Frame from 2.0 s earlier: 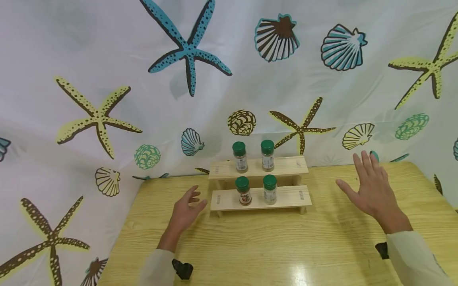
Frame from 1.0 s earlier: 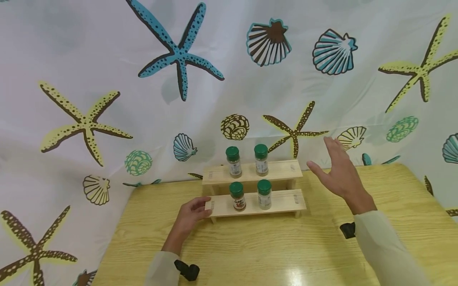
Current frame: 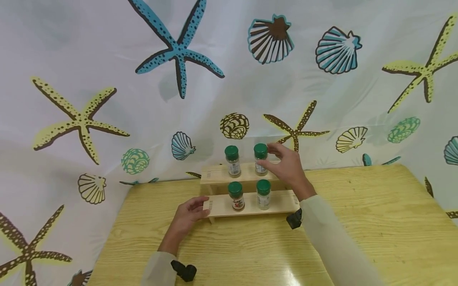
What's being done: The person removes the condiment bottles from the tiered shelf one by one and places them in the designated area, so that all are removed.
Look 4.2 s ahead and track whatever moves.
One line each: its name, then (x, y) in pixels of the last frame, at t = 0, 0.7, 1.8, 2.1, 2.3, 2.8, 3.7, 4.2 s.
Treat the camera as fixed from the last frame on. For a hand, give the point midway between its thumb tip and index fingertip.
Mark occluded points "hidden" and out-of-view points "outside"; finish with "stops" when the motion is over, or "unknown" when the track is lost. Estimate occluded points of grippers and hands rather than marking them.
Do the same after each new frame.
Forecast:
green-capped spice bottle with white label: (261, 159) (260, 159) (275, 150) (290, 148) (301, 148) (324, 157) (336, 180) (338, 189)
right hand: (247, 152) (242, 153) (256, 147) (270, 144) (280, 145) (301, 152) (313, 173) (316, 179)

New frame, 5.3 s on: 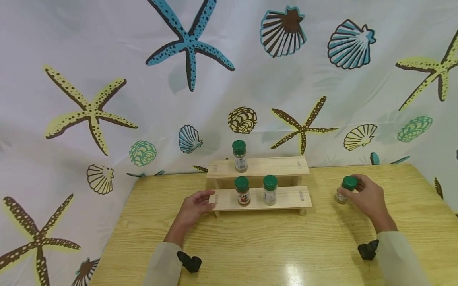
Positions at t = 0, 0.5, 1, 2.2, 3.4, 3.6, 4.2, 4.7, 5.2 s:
green-capped spice bottle with white label: (240, 156) (240, 156) (240, 156) (240, 156) (240, 157) (241, 155) (257, 139) (296, 130) (334, 134)
right hand: (321, 177) (322, 164) (296, 146) (231, 149) (226, 155) (227, 155) (241, 140) (276, 131) (310, 134)

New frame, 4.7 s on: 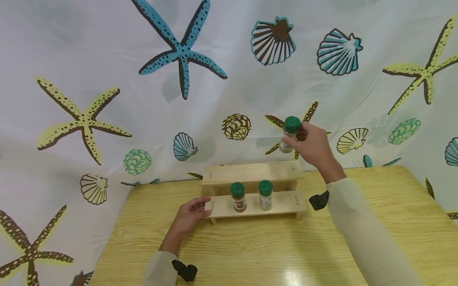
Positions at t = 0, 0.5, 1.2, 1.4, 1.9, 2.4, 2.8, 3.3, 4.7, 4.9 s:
green-capped spice bottle with white label: (289, 134) (327, 138) (362, 157) (368, 164) (366, 181) (360, 190) stops
right hand: (270, 136) (303, 138) (335, 156) (341, 163) (339, 178) (334, 186) (334, 187) (334, 187) (311, 156) (297, 159)

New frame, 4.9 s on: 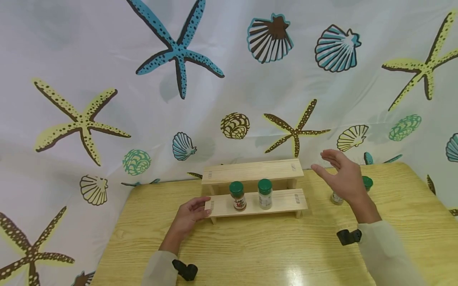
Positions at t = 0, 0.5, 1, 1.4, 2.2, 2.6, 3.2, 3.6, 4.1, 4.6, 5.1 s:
green-capped bottle of white seasoning: (265, 194) (265, 194) (265, 194) (265, 194) (264, 194) (265, 191) (280, 185) (301, 183) (325, 187) (345, 198) (351, 206)
right hand: (297, 158) (270, 170) (252, 185) (249, 187) (247, 188) (249, 185) (262, 180) (282, 178) (303, 182) (320, 190) (327, 197)

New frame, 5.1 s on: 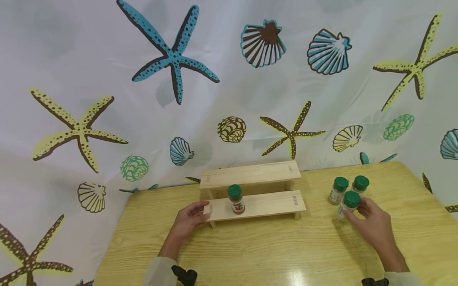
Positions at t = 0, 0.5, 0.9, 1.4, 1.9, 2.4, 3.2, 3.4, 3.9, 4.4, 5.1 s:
right hand: (324, 198) (325, 202) (325, 203) (324, 203) (326, 192) (306, 178) (247, 178) (237, 183) (224, 191) stops

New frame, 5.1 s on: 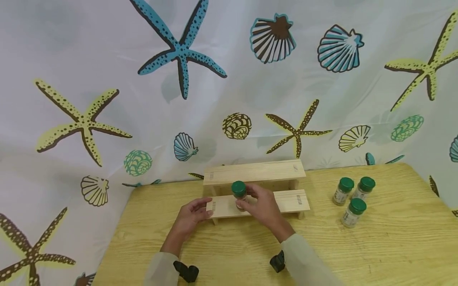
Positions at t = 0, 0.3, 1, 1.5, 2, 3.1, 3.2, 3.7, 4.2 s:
green-capped bottle of red spice: (240, 195) (244, 192) (265, 182) (294, 173) (335, 175) (385, 196) (384, 199) (378, 207) (373, 210)
right hand: (225, 189) (228, 187) (247, 178) (275, 171) (313, 172) (359, 189) (357, 192) (352, 199) (347, 201)

